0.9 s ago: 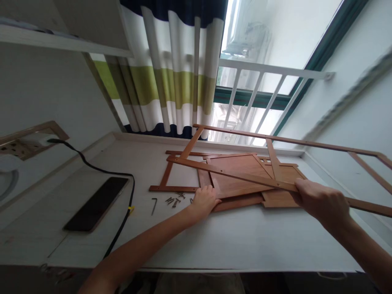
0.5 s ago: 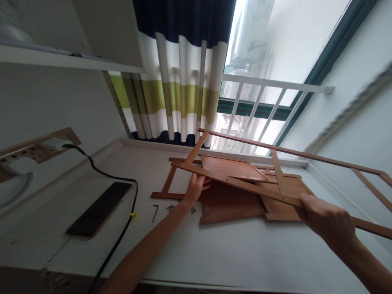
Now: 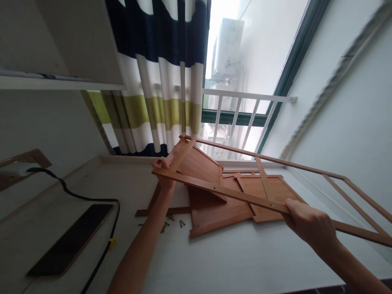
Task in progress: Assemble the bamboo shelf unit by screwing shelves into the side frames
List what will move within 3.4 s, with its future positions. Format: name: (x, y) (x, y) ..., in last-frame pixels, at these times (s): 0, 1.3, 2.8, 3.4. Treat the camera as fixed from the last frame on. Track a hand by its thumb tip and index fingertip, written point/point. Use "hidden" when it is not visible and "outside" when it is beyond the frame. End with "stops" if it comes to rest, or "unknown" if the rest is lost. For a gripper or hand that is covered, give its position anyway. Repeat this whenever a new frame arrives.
long bamboo ladder-style side frame: (269, 183) (283, 177) (246, 202) (246, 188)
bamboo shelf panel: hidden (210, 193) (209, 196) (200, 173)
right hand: (286, 206)/(294, 214) (323, 214)/(344, 225) (259, 225)/(263, 224) (260, 213)/(268, 221)

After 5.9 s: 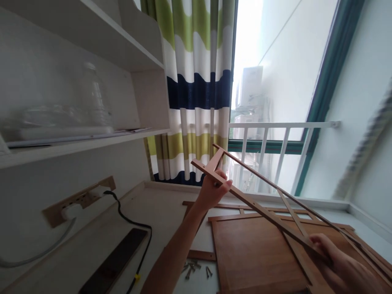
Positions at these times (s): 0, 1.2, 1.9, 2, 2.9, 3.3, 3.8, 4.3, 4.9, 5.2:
long bamboo ladder-style side frame: hidden (276, 216) (258, 202) (257, 201) (222, 194) (241, 177) (259, 177) (260, 181) (265, 169) (262, 169)
bamboo shelf panel: (212, 166) (219, 170) (211, 171) (211, 170) (198, 200) (194, 196) (197, 194) (202, 195) stops
left hand: (229, 181)/(222, 185) (226, 183)/(212, 169) (216, 182)/(200, 170) (214, 182)/(200, 171) (189, 175)/(191, 175) (183, 168)/(190, 166) (188, 175)/(186, 163) (194, 179)/(190, 164) (203, 181)/(192, 163) (202, 181)/(196, 168)

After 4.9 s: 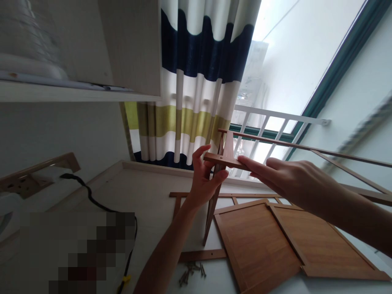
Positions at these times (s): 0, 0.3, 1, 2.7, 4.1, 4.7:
long bamboo ladder-style side frame: (340, 169) (329, 168) (310, 133) (300, 130) (293, 128) (295, 128)
bamboo shelf panel: (215, 188) (215, 186) (228, 147) (225, 148) stops
left hand: (227, 173)/(211, 148) (226, 173)/(219, 155) (239, 175)/(233, 154) (230, 163)/(224, 170) (179, 216)/(180, 207) (174, 272)/(169, 276)
right hand: (264, 175)/(244, 159) (266, 177)/(248, 159) (273, 172)/(255, 159) (275, 175)/(253, 162) stops

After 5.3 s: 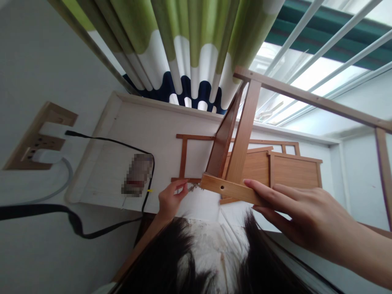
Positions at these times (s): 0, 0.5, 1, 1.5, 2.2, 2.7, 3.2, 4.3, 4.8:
long bamboo ladder-style side frame: (374, 173) (375, 173) (379, 175) (382, 176) (385, 178) (381, 177) (375, 176) (369, 176) (368, 176)
bamboo shelf panel: (224, 136) (224, 136) (224, 136) (224, 136) (224, 136) (224, 136) (229, 130) stops
metal screw: (189, 189) (195, 178) hidden hidden hidden hidden (218, 186) stops
left hand: (185, 186)/(184, 183) (190, 175)/(187, 172) (222, 192)/(239, 197) (227, 189)/(237, 192) (223, 189)/(239, 194) (217, 202)/(234, 185) (227, 198)/(211, 158) (217, 201)/(206, 181) (222, 192)/(217, 194)

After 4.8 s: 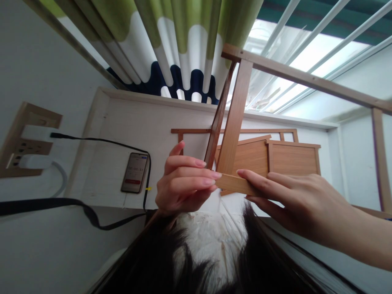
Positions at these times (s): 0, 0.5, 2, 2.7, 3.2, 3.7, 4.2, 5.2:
long bamboo ladder-style side frame: (370, 159) (368, 160) (369, 158) (365, 159) (365, 159) (364, 161) (360, 160) (355, 159)
left hand: (214, 186)/(209, 189) (213, 192)/(211, 190) (222, 193)/(217, 166) (219, 196)/(218, 168) (213, 206)/(202, 169) (220, 201)/(205, 166) (226, 198)/(206, 164) (214, 190)/(215, 181)

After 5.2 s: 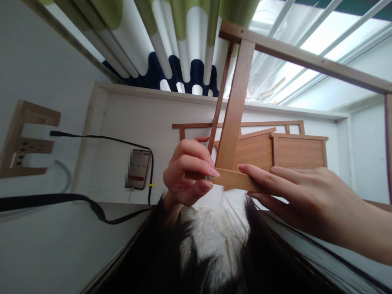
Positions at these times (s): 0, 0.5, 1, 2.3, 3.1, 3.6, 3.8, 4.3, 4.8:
left hand: (212, 187)/(214, 177) (204, 187)/(211, 175) (207, 185)/(210, 176) (213, 182)/(206, 176) (209, 180)/(203, 176) (209, 181)/(202, 177) (210, 180)/(203, 178) (211, 182)/(202, 177) (208, 182)/(199, 179)

